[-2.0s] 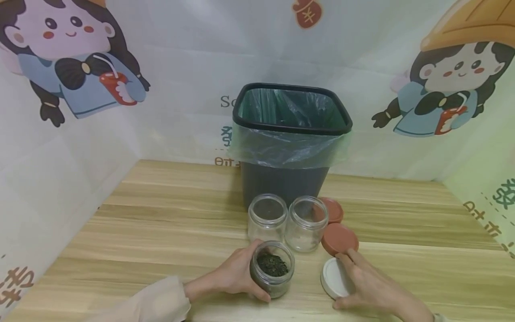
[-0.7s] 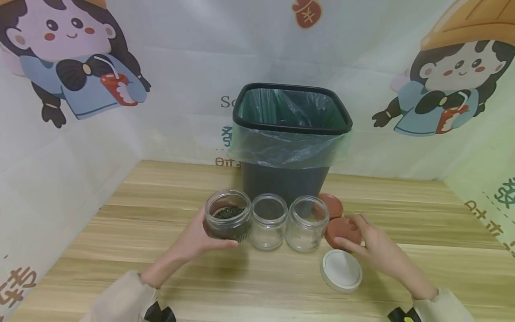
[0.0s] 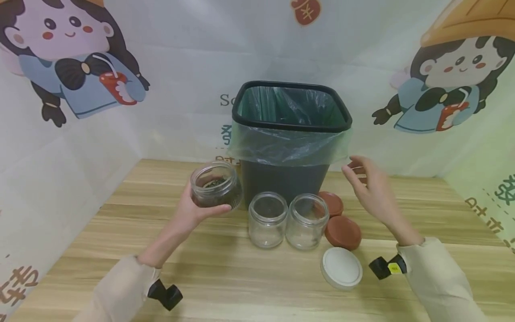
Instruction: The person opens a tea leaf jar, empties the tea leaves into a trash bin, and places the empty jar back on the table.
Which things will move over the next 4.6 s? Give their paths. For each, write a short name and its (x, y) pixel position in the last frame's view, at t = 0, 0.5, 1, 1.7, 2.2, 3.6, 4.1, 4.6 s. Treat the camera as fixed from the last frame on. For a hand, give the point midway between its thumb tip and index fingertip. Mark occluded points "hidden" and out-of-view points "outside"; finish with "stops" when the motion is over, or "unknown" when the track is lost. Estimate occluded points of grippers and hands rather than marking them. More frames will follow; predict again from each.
ribbed glass tea jar: (216, 188) (206, 151) (199, 120) (209, 83) (219, 74) (251, 68) (258, 68) (262, 67)
left hand: (217, 185) (207, 150) (203, 118) (211, 86) (216, 79) (247, 75) (253, 73) (255, 74)
right hand: (333, 163) (337, 125) (331, 112) (324, 118) (327, 119) stops

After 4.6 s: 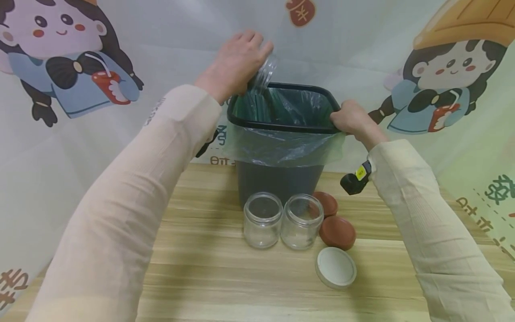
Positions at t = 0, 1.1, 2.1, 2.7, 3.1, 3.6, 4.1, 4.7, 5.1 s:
ribbed glass tea jar: (257, 68) (261, 68) (262, 68) (263, 69) (264, 69) (264, 71) (270, 75) (275, 79) (272, 75)
left hand: (250, 74) (256, 66) (259, 63) (260, 64) (263, 63) (264, 65) (271, 75) (279, 82) (267, 85)

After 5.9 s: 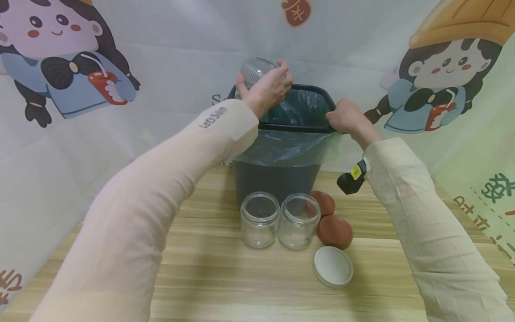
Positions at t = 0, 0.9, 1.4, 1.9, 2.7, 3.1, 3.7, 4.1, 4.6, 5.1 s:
ribbed glass tea jar: (262, 78) (267, 89) (268, 81) (259, 72) (244, 68) (224, 64) (181, 108) (193, 165) (211, 205) (218, 218)
left hand: (253, 86) (268, 95) (268, 76) (250, 75) (240, 75) (223, 68) (185, 111) (195, 166) (211, 201) (215, 214)

